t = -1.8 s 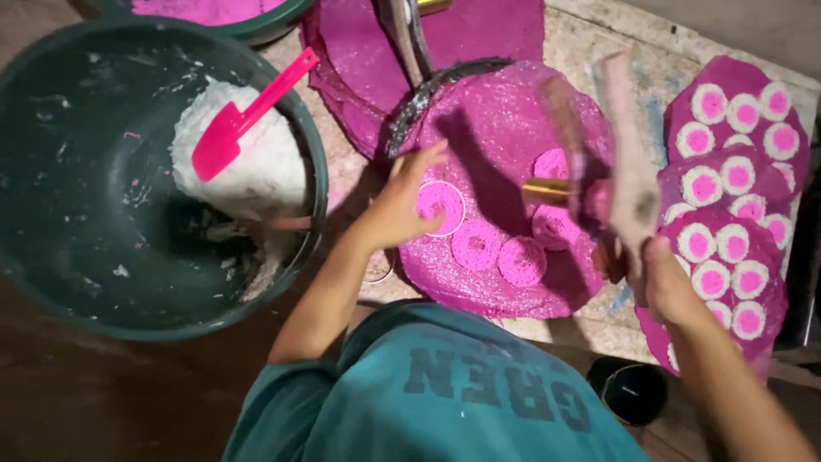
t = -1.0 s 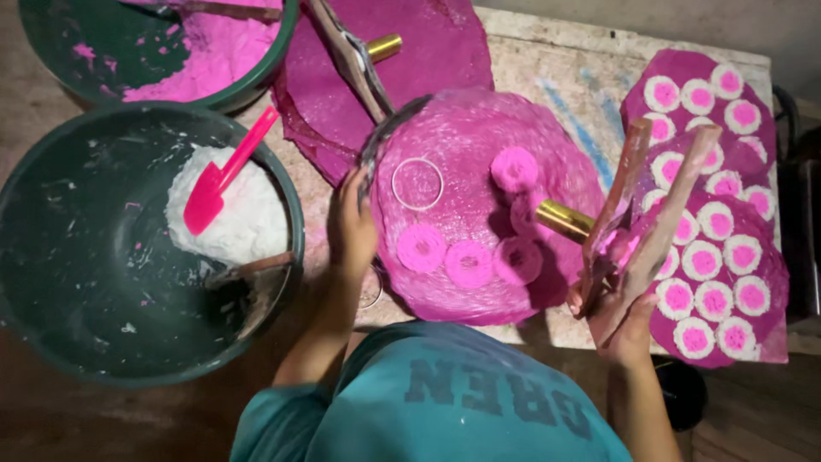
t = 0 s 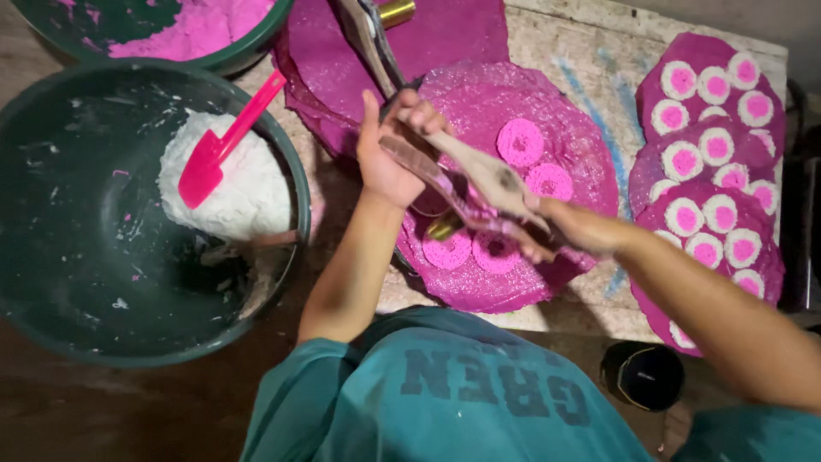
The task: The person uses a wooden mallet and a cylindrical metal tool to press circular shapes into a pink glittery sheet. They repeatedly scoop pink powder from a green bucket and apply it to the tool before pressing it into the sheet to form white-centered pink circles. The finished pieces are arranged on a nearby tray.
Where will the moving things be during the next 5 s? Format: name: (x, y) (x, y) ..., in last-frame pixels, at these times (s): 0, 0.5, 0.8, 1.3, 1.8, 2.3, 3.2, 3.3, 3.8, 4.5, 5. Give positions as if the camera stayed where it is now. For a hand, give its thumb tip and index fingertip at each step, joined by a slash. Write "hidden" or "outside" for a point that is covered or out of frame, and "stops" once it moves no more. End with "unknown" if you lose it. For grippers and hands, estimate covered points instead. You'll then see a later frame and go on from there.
wooden dough press with brass nozzle: (480, 195) (454, 173) (454, 154) (475, 174) (645, 203) (684, 263) (321, 456) outside outside outside outside
thin white ring mold: (430, 198) (430, 198) (430, 198) (430, 198) (438, 196) (490, 199) (475, 206) stops
left hand: (359, 91)/(405, 105) (325, 101)/(362, 118) (325, 74)/(363, 95) (361, 95)/(392, 119) (431, 224)/(452, 153) (479, 232)/(516, 165) (291, 456)/(319, 418) (215, 444)/(255, 404) outside/(52, 270) outside outside
right hand: (530, 199)/(516, 239) (490, 179)/(504, 214) (486, 169)/(490, 177) (517, 180)/(523, 207) (672, 251)/(610, 240) (699, 321)/(630, 286) outside/(366, 444) outside outside outside (182, 60)/(190, 57)

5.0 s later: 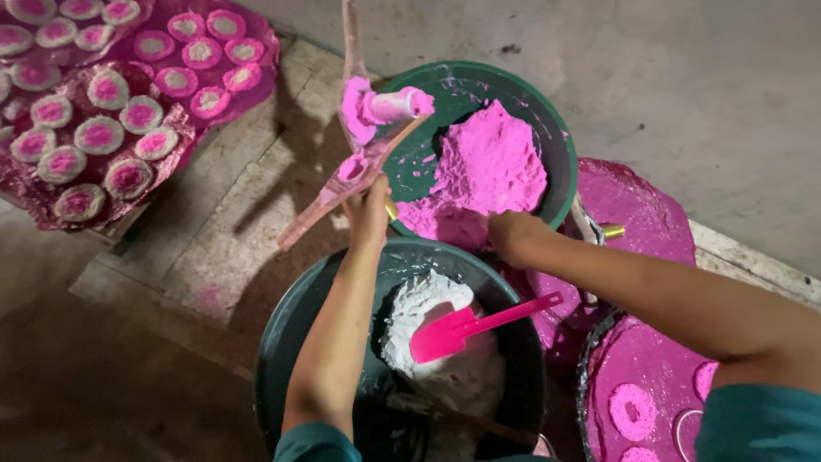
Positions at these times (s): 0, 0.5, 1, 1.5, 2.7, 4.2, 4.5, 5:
wooden dough press with brass nozzle: (359, 148) (372, 143) (329, 202) (439, 396) (431, 360) (388, 353) (364, 318) (372, 383)
long wooden-handled knife with pink dough: (461, 166) (485, 196) (522, 243) outside (553, 454) (466, 406) outside (569, 371)
left hand: (382, 181)/(384, 180) (395, 180)/(394, 185) (355, 219)/(342, 209) (461, 422)/(451, 383) (428, 377)/(398, 329) (406, 378)/(385, 354) (372, 363)/(365, 334) outside/(370, 421)
right hand: (501, 239)/(501, 235) (472, 255)/(462, 247) (592, 275)/(568, 259) outside/(499, 457) outside/(551, 429) (508, 436)/(490, 399) outside/(516, 441) (606, 374)/(582, 339)

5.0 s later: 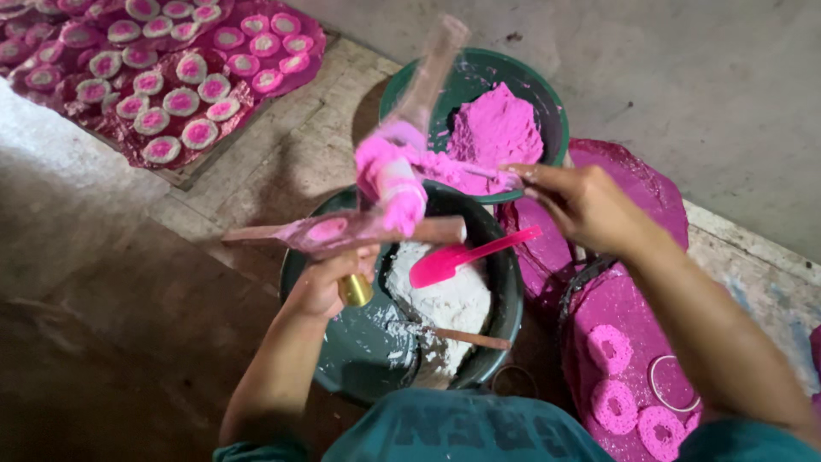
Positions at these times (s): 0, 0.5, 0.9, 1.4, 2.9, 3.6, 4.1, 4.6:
wooden dough press with brass nozzle: (366, 205) (394, 189) (487, 236) (530, 362) outside outside (769, 358) (771, 358)
thin white ring mold: (675, 382) (675, 382) (675, 382) (675, 382) (715, 363) (700, 367) stops
long wooden-handled knife with pink dough: (494, 175) (531, 209) (512, 179) (488, 142) stops
left hand: (357, 263)/(362, 236) (402, 244)/(407, 233) (458, 298)/(489, 281) (515, 369)/(524, 336) (692, 373)/(725, 345) (745, 299)/(766, 286) (667, 258)/(693, 267) (671, 262)/(695, 272)
right hand: (529, 197)/(512, 172) (545, 237)/(538, 211) (600, 188)/(541, 119) (614, 412)/(615, 394) outside outside (818, 396)/(791, 443) (820, 392)/(802, 425)

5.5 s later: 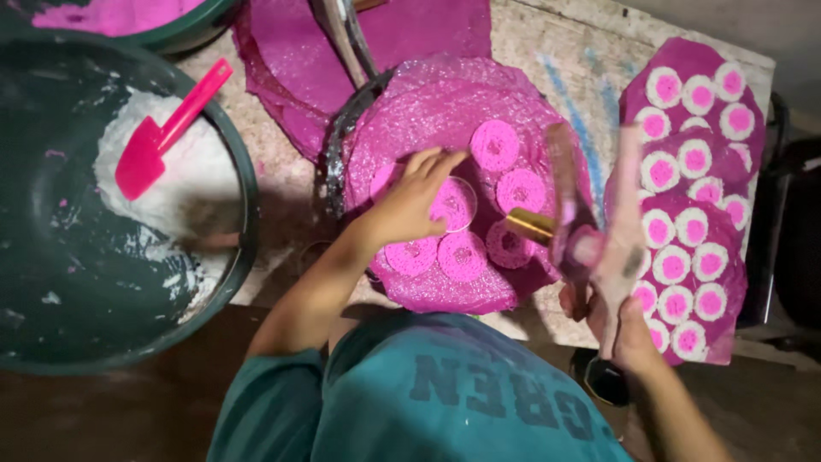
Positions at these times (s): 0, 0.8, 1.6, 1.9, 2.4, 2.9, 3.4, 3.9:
wooden dough press with brass nozzle: (593, 246) (640, 283) (605, 259) (605, 271) (496, 216) (461, 188) (455, 168) (529, 171)
thin white ring mold: (452, 205) (430, 149) (441, 203) (439, 200) (432, 204) stops
round tray with pink sheet and pink dough circles: (466, 186) (464, 195) (484, 197) (474, 194) stops
left hand: (444, 225)/(462, 149) (384, 119)/(373, 87) (424, 238)/(411, 167) (428, 230)/(422, 160) (376, 100)/(434, 107) (352, 103)/(374, 123) (354, 73)/(373, 97) (431, 124)/(449, 111)
right hand: (642, 302)/(570, 284) (659, 356)/(598, 297) (625, 330)/(572, 269) (623, 341)/(573, 293) (535, 232)/(509, 264) (495, 204)/(500, 233) (485, 193)/(486, 206) (569, 203)/(561, 225)

